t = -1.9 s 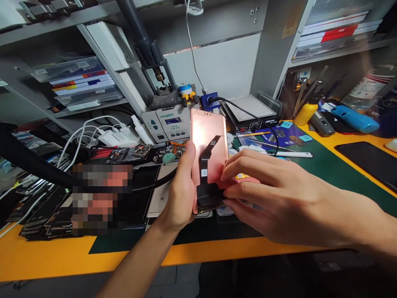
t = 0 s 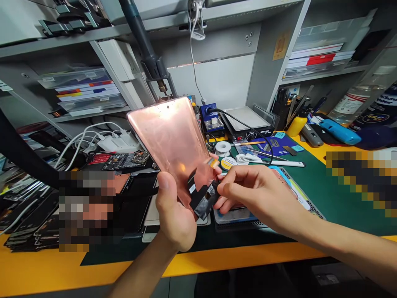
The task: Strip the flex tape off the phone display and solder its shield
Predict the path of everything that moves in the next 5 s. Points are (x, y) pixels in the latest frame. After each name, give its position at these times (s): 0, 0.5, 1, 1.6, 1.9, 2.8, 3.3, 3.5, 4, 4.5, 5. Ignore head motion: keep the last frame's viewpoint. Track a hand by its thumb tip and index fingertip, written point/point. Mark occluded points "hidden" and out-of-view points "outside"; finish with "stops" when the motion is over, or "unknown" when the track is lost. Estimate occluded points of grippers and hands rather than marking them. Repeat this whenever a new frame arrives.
copper-backed phone display with flex cable: (176, 155) (176, 154) (180, 153) (181, 153) (181, 152) (181, 152) (181, 152) (182, 152) (183, 153) stops
left hand: (156, 156)/(212, 157) (160, 159)/(216, 157) (165, 162)/(212, 160) (163, 168)/(215, 162) (165, 169)/(217, 161) (165, 167)/(216, 172) (167, 166)/(216, 175) (167, 167)/(218, 176) (168, 167)/(219, 179) (170, 168)/(217, 181) (170, 169)/(220, 177)
right hand: (215, 190)/(222, 198) (217, 193)/(224, 201) (218, 194)/(227, 202) (217, 193)/(227, 202) (217, 192)/(227, 202) (218, 193)/(227, 206) (216, 200)/(229, 209) (216, 200)/(229, 209) (218, 201)/(230, 211) stops

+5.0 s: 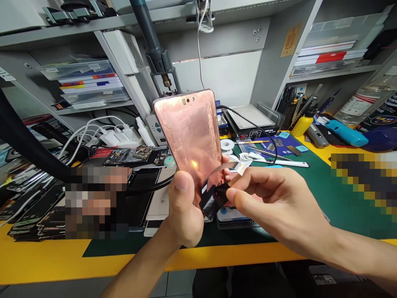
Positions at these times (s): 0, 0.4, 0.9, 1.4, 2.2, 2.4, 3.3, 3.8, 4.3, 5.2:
copper-backed phone display with flex cable: (192, 147) (193, 148) (195, 148) (195, 149) (197, 150) (198, 150) (199, 150) stops
left hand: (178, 162)/(227, 173) (181, 165)/(230, 175) (183, 166)/(223, 171) (182, 167)/(227, 173) (177, 170)/(227, 174) (178, 169)/(229, 173) (179, 168)/(232, 165) (180, 168)/(231, 162) (184, 166)/(229, 164) (182, 171)/(232, 171)
right hand: (226, 197)/(236, 209) (228, 199)/(236, 211) (229, 198)/(237, 213) (228, 196)/(240, 214) (233, 209)/(237, 222) (234, 210)/(234, 221) (234, 214)/(235, 229) (234, 220)/(231, 232) (235, 215)/(235, 232) (228, 194)/(244, 214)

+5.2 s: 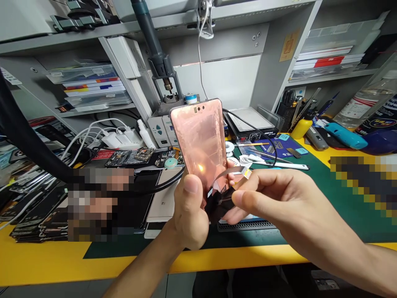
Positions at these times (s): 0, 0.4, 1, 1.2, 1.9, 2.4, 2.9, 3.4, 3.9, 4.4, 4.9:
copper-backed phone display with flex cable: (202, 154) (201, 155) (181, 147) (183, 147) (191, 151) (190, 153) (198, 157) (212, 157) (213, 159) (215, 160) (215, 161)
left hand: (183, 174)/(232, 173) (188, 159)/(239, 171) (160, 152)/(211, 154) (172, 164)/(210, 165) (174, 149)/(214, 156) (174, 141)/(210, 145) (183, 143)/(218, 150) (194, 152)/(229, 169) unknown
right hand: (227, 196)/(244, 216) (225, 191)/(238, 211) (229, 199)/(223, 202) (227, 197)/(222, 200) (236, 196)/(226, 199) (234, 191)/(231, 191) (225, 209)/(218, 208) (225, 206)/(224, 217) (228, 201)/(228, 215) (231, 199)/(229, 213) (232, 199)/(230, 213)

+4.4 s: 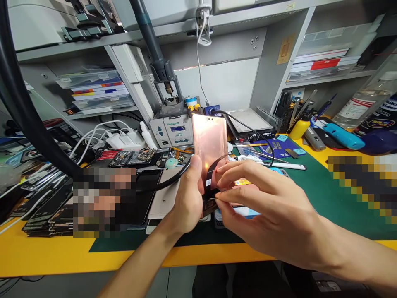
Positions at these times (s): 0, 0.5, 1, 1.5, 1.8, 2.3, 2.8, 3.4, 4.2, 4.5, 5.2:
copper-backed phone display with flex cable: (210, 160) (211, 161) (212, 160) (207, 158) (199, 158) (201, 158) (202, 159) (200, 158) (199, 159) (199, 163) (203, 165)
left hand: (196, 151)/(231, 173) (198, 147)/(240, 154) (198, 147)/(233, 148) (193, 146)/(231, 155) (181, 147)/(211, 144) (182, 148)/(206, 144) (184, 148)/(206, 140) (182, 148)/(212, 147) (182, 148)/(205, 141) (183, 147)/(205, 137) (187, 148)/(213, 142)
right hand: (225, 196)/(223, 208) (226, 195)/(223, 208) (225, 192)/(220, 204) (222, 207)/(227, 211) (233, 204)/(236, 209) (237, 207)/(211, 197) (239, 203)/(215, 192) (245, 205)/(232, 204) (243, 200)/(226, 201) (229, 200)/(222, 196) (234, 200)/(224, 196)

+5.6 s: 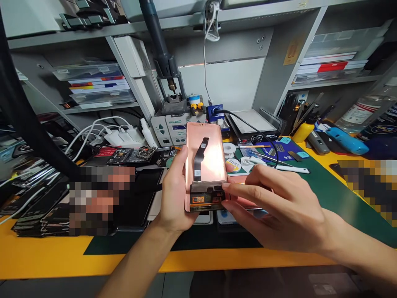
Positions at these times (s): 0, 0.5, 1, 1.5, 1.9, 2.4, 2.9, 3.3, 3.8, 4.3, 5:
left hand: (190, 146)/(223, 148) (191, 149)/(219, 142) (193, 146)/(214, 139) (198, 146)/(224, 140) (197, 145)/(225, 140) (193, 147)/(213, 142) (192, 145)/(222, 144) (200, 151)/(225, 149) (201, 158)/(238, 165) (203, 155)/(239, 163) (207, 147)/(232, 146)
right hand: (234, 199)/(227, 190) (231, 195)/(224, 188) (229, 192)/(228, 190) (230, 189)/(224, 189) (233, 188)/(220, 180) (245, 193)/(235, 187) (234, 195)/(228, 194) (235, 190)/(225, 188) (235, 188)/(223, 182) (232, 184)/(228, 186) (234, 187)/(226, 187)

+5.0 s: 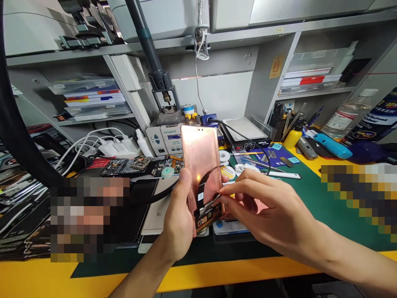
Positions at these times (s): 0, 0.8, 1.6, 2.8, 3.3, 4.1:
copper-backed phone display with flex cable: (202, 176) (207, 177) (206, 180) (209, 182) (207, 180) (199, 173)
left hand: (198, 160)/(223, 157) (200, 166)/(229, 164) (192, 162)/(214, 154) (197, 162)/(217, 148) (192, 162)/(221, 156) (180, 157)/(217, 159)
right hand: (227, 197)/(220, 198) (228, 197)/(220, 198) (221, 195)/(233, 201) (217, 190)/(246, 197) (233, 185)/(245, 199) (242, 178)/(253, 191)

